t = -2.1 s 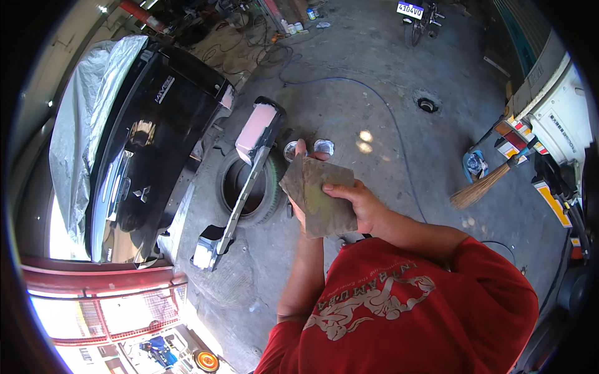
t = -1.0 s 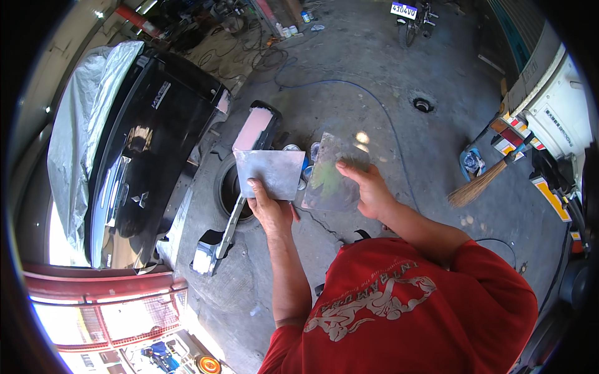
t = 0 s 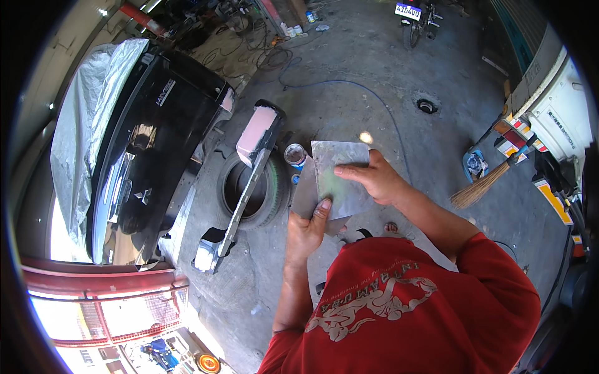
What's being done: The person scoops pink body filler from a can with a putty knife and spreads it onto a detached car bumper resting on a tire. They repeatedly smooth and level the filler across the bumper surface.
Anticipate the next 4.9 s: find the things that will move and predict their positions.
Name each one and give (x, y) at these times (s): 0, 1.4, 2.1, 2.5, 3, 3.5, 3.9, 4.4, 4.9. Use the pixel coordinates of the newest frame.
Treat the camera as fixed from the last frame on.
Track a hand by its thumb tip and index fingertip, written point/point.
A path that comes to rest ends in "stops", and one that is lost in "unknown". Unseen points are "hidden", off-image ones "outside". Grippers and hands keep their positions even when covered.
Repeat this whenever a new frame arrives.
green-stained metal mixing plate: (342, 179) (331, 202) (332, 179) (332, 190) (331, 199) (380, 197) (387, 194) (366, 180) (353, 172)
plain metal putty spreader: (306, 194) (283, 189) (273, 199) (297, 201) (321, 201) (337, 201) (327, 179) (307, 182) (295, 184)
left hand: (326, 199)/(323, 182) (241, 213)/(273, 168) (299, 206)/(282, 188) (321, 211)/(317, 196) (300, 207)/(330, 191) (331, 206)/(329, 199) (314, 180)/(315, 176) (323, 221)/(321, 220) (298, 186)/(290, 184)
right hand: (339, 169)/(333, 166) (326, 203)/(316, 184) (328, 181)/(321, 171) (326, 189)/(326, 181) (326, 180)/(318, 183) (377, 182)/(381, 181) (386, 178)/(382, 185) (399, 185)/(399, 192) (349, 162)/(354, 168)

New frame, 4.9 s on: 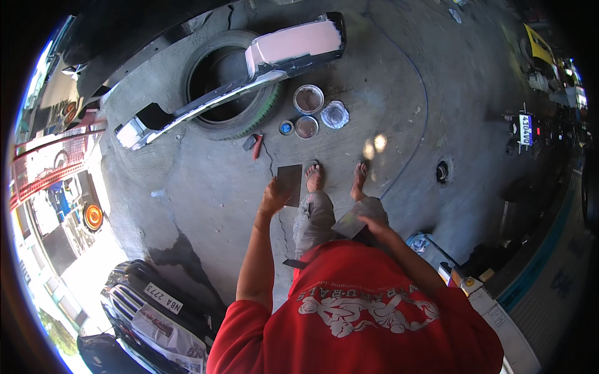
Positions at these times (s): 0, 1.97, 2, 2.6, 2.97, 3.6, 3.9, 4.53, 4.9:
green-stained metal mixing plate: (351, 223) hidden hidden (331, 103) (343, 71) (336, 69) (323, 76) (323, 85) (325, 77)
plain metal putty spreader: (289, 185) (305, 100) (304, 100) (299, 99) (305, 101) (295, 94) (320, 87) (290, 94) (306, 71)
left hand: (290, 190)/(284, 179) (307, 100)/(305, 101) (308, 101)/(305, 101) (299, 100)/(297, 97) (305, 103)/(305, 99) (294, 97)/(291, 90) (318, 97)/(321, 87) (287, 105)/(278, 91) (297, 115)/(278, 105)
right hand: (358, 215)/(355, 215) (322, 121)/(322, 114) (321, 124)/(319, 114) (331, 97)/(330, 103) (344, 74)/(341, 74) (338, 66)/(331, 64) (330, 65)/(318, 70) (326, 76)/(313, 77) (330, 71)/(323, 71)

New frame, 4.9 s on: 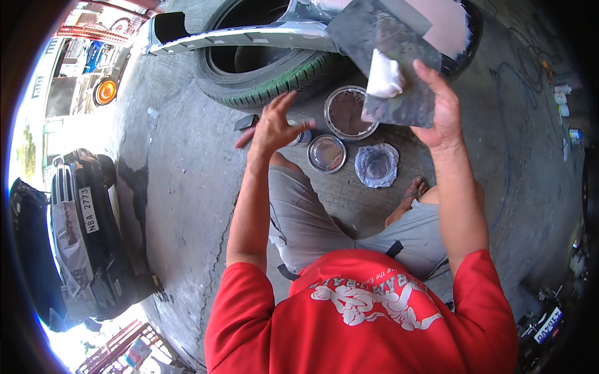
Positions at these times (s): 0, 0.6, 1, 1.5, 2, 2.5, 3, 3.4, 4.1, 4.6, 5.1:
green-stained metal mixing plate: (402, 75) (439, 84) (473, 107) (463, 106) (512, 105) (525, 124) (521, 135) (521, 123) (510, 119) (508, 109) (504, 110)
plain metal putty spreader: (367, 33) (412, 33) (456, 44) (443, 48) (510, 52) (530, 81) (532, 90) (545, 95) (528, 79) (523, 74) (521, 73)
red hardener tube: (246, 137) (246, 137) (254, 130) (259, 141) (240, 161) (263, 74) (404, 65) (416, 71) (482, 84) (490, 90) (479, 97)
left hand: (312, 124)/(294, 89) (293, 131)/(284, 105) (251, 136)/(241, 128) (252, 149)/(248, 148) (252, 166)/(243, 162) (271, 92)/(263, 70) (386, 78)/(397, 60) (408, 44)/(413, 35) (456, 72)/(472, 81) (477, 89)/(476, 85) (468, 95)/(468, 89)
right hand: (423, 67)/(407, 60) (459, 78)/(438, 61) (493, 101)/(477, 84) (483, 99)/(464, 80) (528, 109)/(520, 90) (541, 133)/(535, 116) (535, 141)/(529, 124) (534, 125)/(528, 103) (526, 120)/(516, 102) (522, 109)/(511, 93) (518, 108)/(509, 94)

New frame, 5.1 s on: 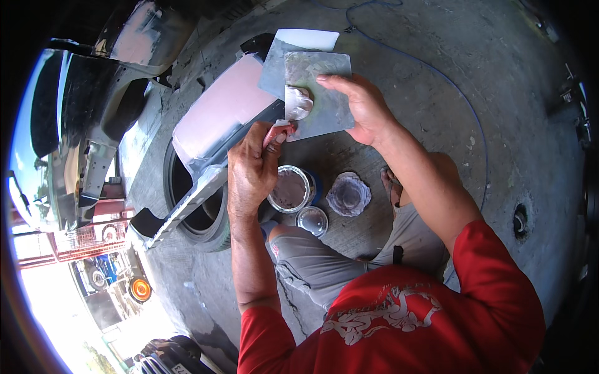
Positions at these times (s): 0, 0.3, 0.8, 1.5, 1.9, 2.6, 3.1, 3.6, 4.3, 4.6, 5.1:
green-stained metal mixing plate: (318, 94) (312, 98) (322, 88) (301, 128) (290, 153) (298, 124) (277, 146) (289, 164) (288, 155) (278, 176) (275, 141)
plain metal putty spreader: (291, 56) (282, 60) (285, 51) (257, 103) (241, 152) (317, 195) (236, 229) (276, 202) (271, 189) (237, 190) (270, 199)
red hardener tube: (278, 133) (274, 138) (325, 192) hidden hidden hidden hidden hidden hidden hidden hidden
left hand: (280, 135)/(277, 130) (274, 139)/(274, 134) (333, 192)/(331, 187) (259, 252)/(241, 250) (230, 168)/(233, 154) (306, 205)/(308, 188) (229, 249)/(218, 230) (277, 215)/(278, 199) (270, 211)/(275, 189) (238, 210)/(238, 188) (280, 220)/(263, 202)
right hand: (321, 77)/(309, 78) (316, 82)/(304, 83) (331, 70)/(319, 67) (304, 106)/(290, 107) (291, 130)/(276, 134) (301, 106)/(293, 105) (280, 132)/(266, 137) (286, 157)/(280, 154) (292, 149)/(282, 148) (283, 171)/(277, 172) (291, 148)/(277, 152)

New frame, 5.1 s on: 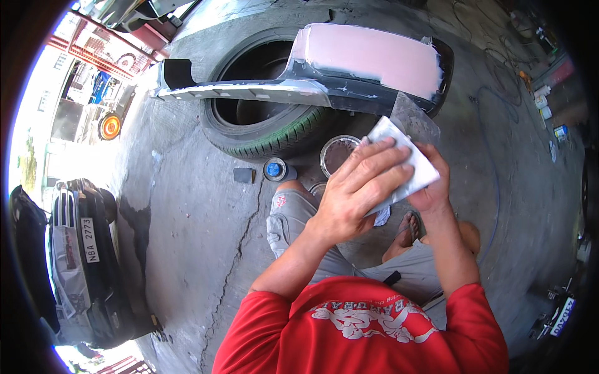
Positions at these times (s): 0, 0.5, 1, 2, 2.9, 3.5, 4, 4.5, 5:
green-stained metal mixing plate: (414, 126) (401, 151) (403, 132) (390, 134) (386, 144) (401, 140) (408, 135) (419, 126) (428, 128)
plain metal putty spreader: (397, 165) (327, 139) (346, 174) (343, 174) (328, 135) (354, 119) (334, 119) (378, 147) (368, 153)
left hand: (381, 187)/(394, 163) (325, 161)/(340, 141) (351, 210)/(367, 187) (351, 189)/(366, 176) (322, 150)/(340, 129) (350, 142)/(371, 118) (332, 135)/(353, 122) (366, 173)/(397, 154) (347, 162)/(365, 148)
right hand: (420, 143)/(405, 133) (412, 156)/(400, 141) (412, 127)/(395, 123) (400, 127)/(389, 122) (402, 140)/(383, 134) (403, 147)/(395, 137) (412, 132)/(395, 121) (433, 121)/(415, 109) (438, 126)/(426, 110)

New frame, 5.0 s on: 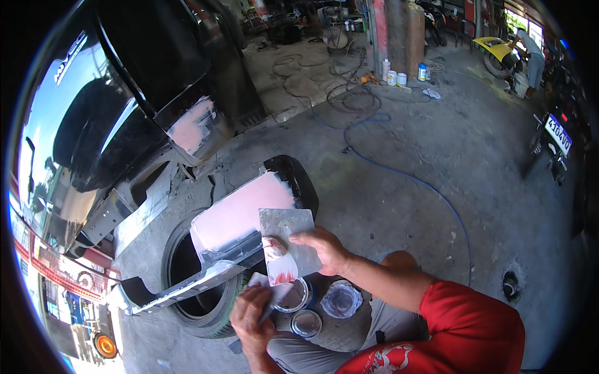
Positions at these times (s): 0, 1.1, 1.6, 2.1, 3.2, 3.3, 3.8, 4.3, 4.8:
green-stained metal mixing plate: (289, 245) (295, 247) (281, 270) (295, 245) (305, 231) (297, 241) (288, 242) (300, 264) (335, 15)
plain metal putty spreader: (269, 292) (264, 292) (244, 280) (281, 282) (277, 286) (275, 278) (251, 267) (225, 267) hidden
left hand: (261, 306)/(264, 291) (296, 311)/(275, 281) (267, 304)/(246, 273) (296, 322)/(278, 280) (297, 314)/(284, 281) (295, 315)/(281, 276) (271, 288)/(257, 264) (242, 286)/(228, 259) unknown
right hand: (292, 238)/(281, 234) (304, 233)/(280, 233) (286, 270)/(272, 260) (301, 236)/(288, 236) (304, 228)/(294, 228) (301, 234)/(288, 232) (293, 234)/(277, 231) (290, 240)/(288, 257) outside/(310, 24)

